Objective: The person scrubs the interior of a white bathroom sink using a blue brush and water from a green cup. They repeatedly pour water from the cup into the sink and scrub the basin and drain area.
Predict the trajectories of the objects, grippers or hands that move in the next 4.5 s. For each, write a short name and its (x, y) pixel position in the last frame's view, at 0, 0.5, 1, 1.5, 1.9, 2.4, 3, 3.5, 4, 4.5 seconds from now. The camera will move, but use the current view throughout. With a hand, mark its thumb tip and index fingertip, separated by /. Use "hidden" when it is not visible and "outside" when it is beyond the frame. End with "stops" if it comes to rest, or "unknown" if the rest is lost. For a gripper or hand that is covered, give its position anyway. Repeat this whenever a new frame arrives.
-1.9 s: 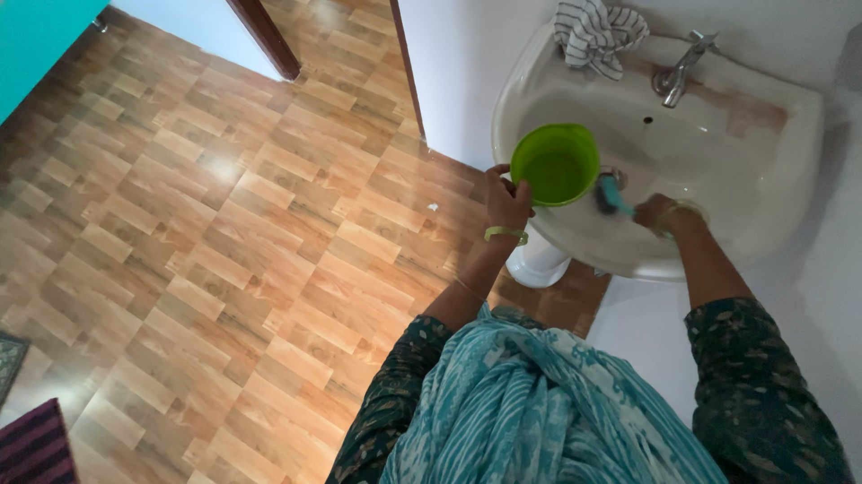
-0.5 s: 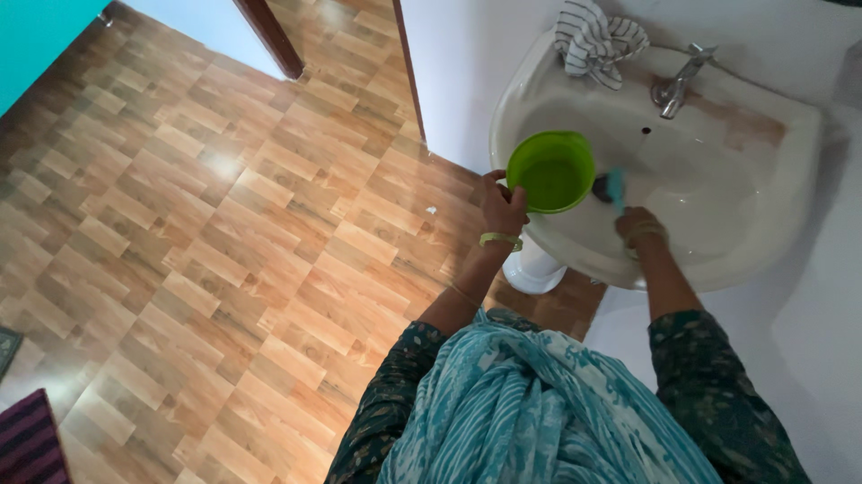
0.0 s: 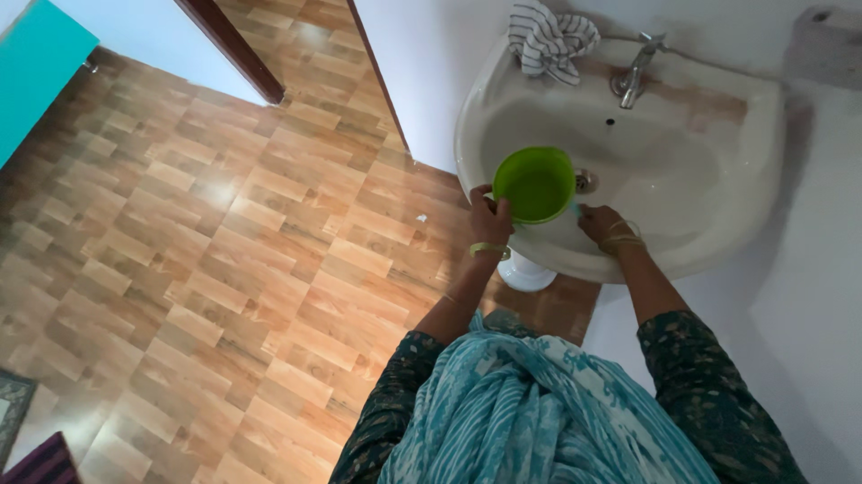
green plastic cup: (535, 186) (518, 172) (552, 188) stops
blue scrub brush: (575, 208) (562, 208) (612, 197) (643, 183) (657, 166) (648, 167) (654, 164) (650, 162) (643, 176) (640, 191)
left hand: (504, 197)/(492, 189) (488, 182)/(478, 175) (519, 190)/(510, 183) stops
right hand: (580, 217)/(578, 206) (588, 227)/(586, 218) (628, 233)/(630, 213) (681, 225)/(673, 192) (681, 224)/(680, 193) (676, 226)/(672, 194) (678, 223)/(675, 192) (678, 219)/(676, 188) (677, 226)/(671, 196) (675, 229)/(671, 201)

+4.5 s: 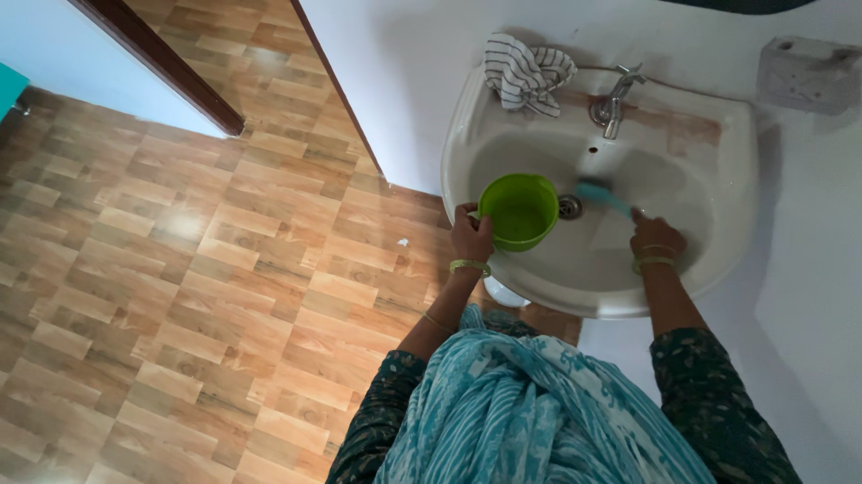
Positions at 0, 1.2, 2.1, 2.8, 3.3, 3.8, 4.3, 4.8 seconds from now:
green plastic cup: (519, 211) (519, 213) (521, 214) (517, 182) (525, 182) (527, 180) (522, 185) (524, 189)
blue scrub brush: (605, 196) (605, 182) (594, 203) (550, 218) (591, 207) (560, 218) (539, 234) (605, 230)
left hand: (487, 216)/(478, 208) (487, 217)/(478, 209) (487, 216)/(478, 207) (497, 191)/(481, 185) (505, 192)/(490, 183) (505, 190)/(488, 181) (500, 197)/(483, 187) (504, 200)/(488, 190)
right hand: (641, 230)/(634, 203) (640, 229)/(634, 200) (618, 234)/(613, 219) (567, 248)/(573, 248) (584, 244)/(592, 245) (567, 244)/(570, 243) (570, 249)/(572, 252) (607, 248)/(616, 250)

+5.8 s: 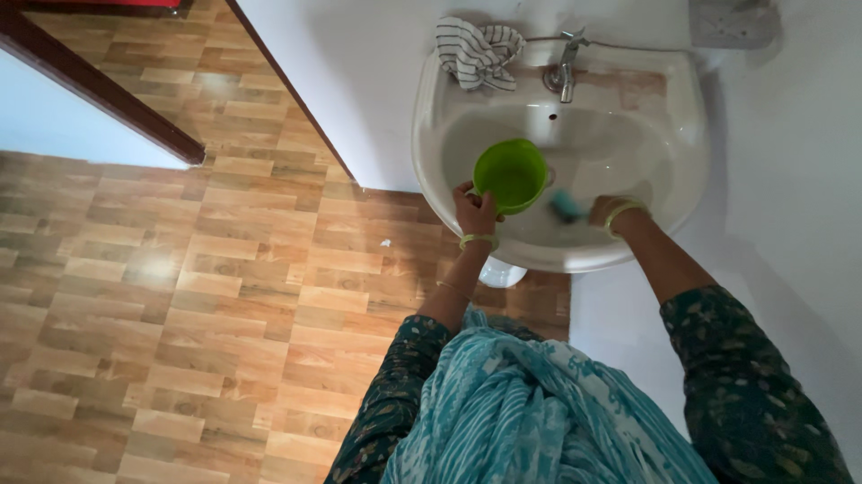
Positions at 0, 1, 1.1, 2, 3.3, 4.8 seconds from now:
blue scrub brush: (570, 208) (534, 208) (549, 200) (555, 186) (559, 183) (562, 184)
right hand: (591, 219)/(598, 221) (553, 221)/(556, 219) (563, 215)/(566, 214) (565, 214)/(571, 212) stops

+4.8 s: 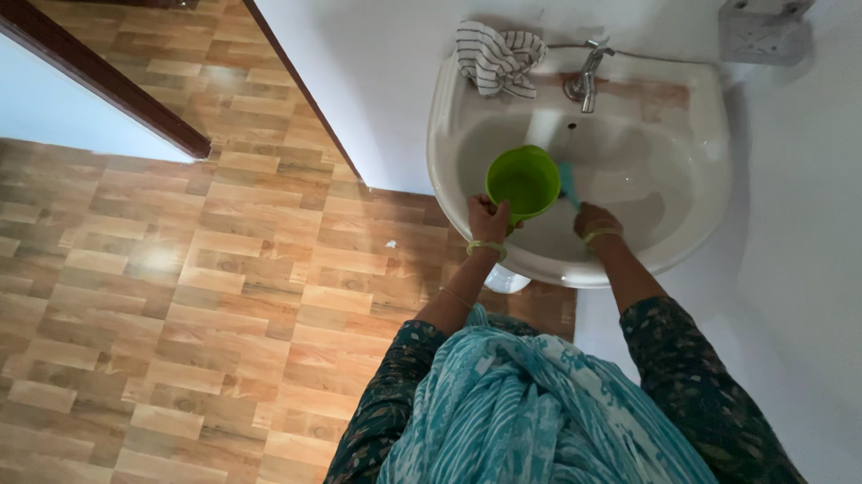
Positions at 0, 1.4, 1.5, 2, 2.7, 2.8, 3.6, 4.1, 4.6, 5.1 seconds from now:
blue scrub brush: (570, 188) hidden hidden (575, 186) (559, 209) (574, 186) (578, 181) (568, 192) (568, 189) (569, 185)
right hand: (575, 216)/(578, 212) (559, 222)/(559, 216) (560, 221)/(559, 218) (584, 216)/(588, 209) (564, 221)/(567, 216) (582, 216)/(584, 210) (582, 214)/(585, 208) (575, 221)/(582, 214) (558, 219)/(560, 213) (575, 213)/(576, 209)

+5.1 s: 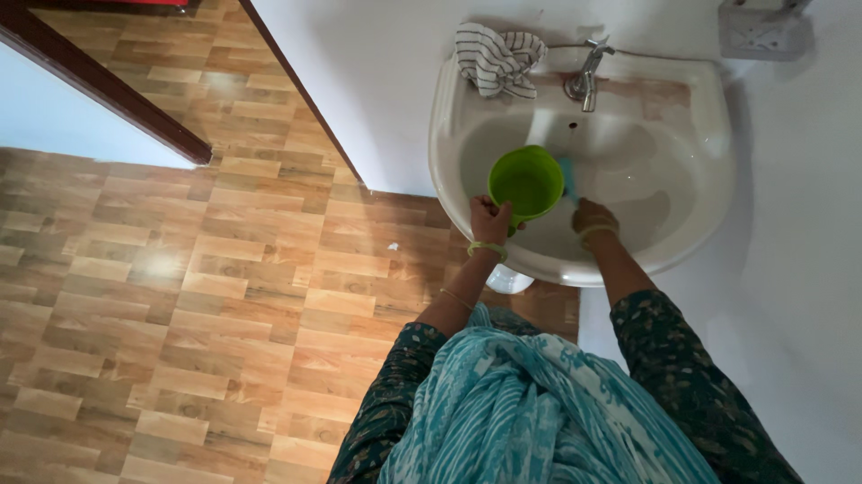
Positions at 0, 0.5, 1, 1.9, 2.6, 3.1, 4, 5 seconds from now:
green plastic cup: (527, 181) (525, 184) (526, 181) (527, 177) (562, 194) (586, 211) (586, 200) (601, 209)
blue scrub brush: (570, 184) (568, 195) (566, 207) (608, 195) (617, 234) (635, 244) (658, 264) (662, 270)
left hand: (509, 201)/(493, 200) (508, 201)/(493, 200) (509, 200)/(495, 198) (511, 199)/(496, 198) (542, 213)/(525, 207) (568, 232)/(548, 228) (567, 227)/(547, 223) (577, 236)/(556, 230)
right hand: (576, 213)/(577, 208) (559, 219)/(564, 215) (566, 217)/(568, 209) (616, 219)/(621, 220) (656, 225)/(665, 226) (670, 242)/(683, 251) (683, 305)/(688, 305) (667, 318)/(671, 306)

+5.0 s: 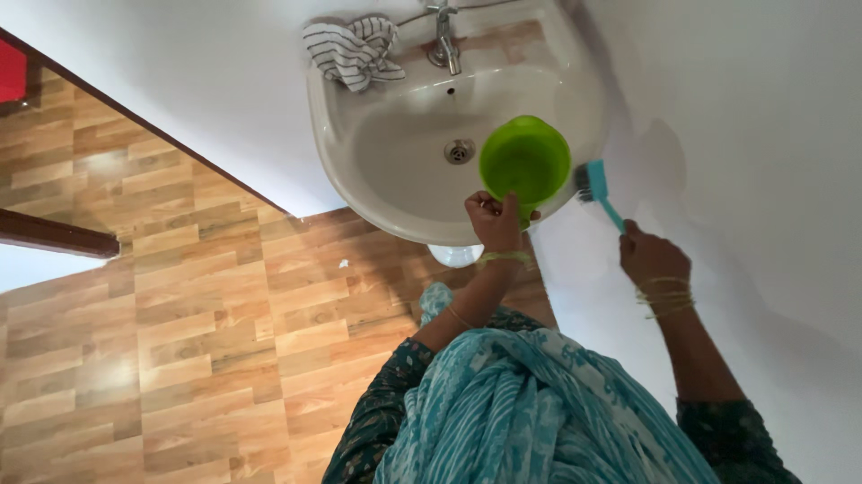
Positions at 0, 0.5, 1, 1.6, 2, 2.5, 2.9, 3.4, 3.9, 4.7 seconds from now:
green plastic cup: (524, 161) (526, 168) (517, 171) (519, 175) (518, 176) (517, 169) (517, 165) (522, 162) (515, 149) (516, 136)
blue scrub brush: (602, 196) (580, 212) (604, 180) (573, 214) (577, 208) (601, 164) (610, 146) (585, 123) (630, 87) (578, 41)
left hand: (512, 194)/(492, 195) (511, 196)/(490, 197) (502, 198)/(483, 198) (502, 200)/(483, 201) (502, 200)/(482, 200) (500, 197)/(483, 197) (502, 192)/(484, 192) (506, 187)/(489, 186) (501, 174)/(484, 176) (505, 163)/(487, 168)
right hand: (620, 240)/(622, 227) (609, 247)/(610, 240) (621, 220)/(621, 227) (599, 246)/(603, 242) (603, 250)/(605, 243) (622, 200)/(623, 205) (633, 184)/(631, 194) (624, 145)/(621, 150) (659, 121)/(657, 131) (594, 77)/(598, 78)

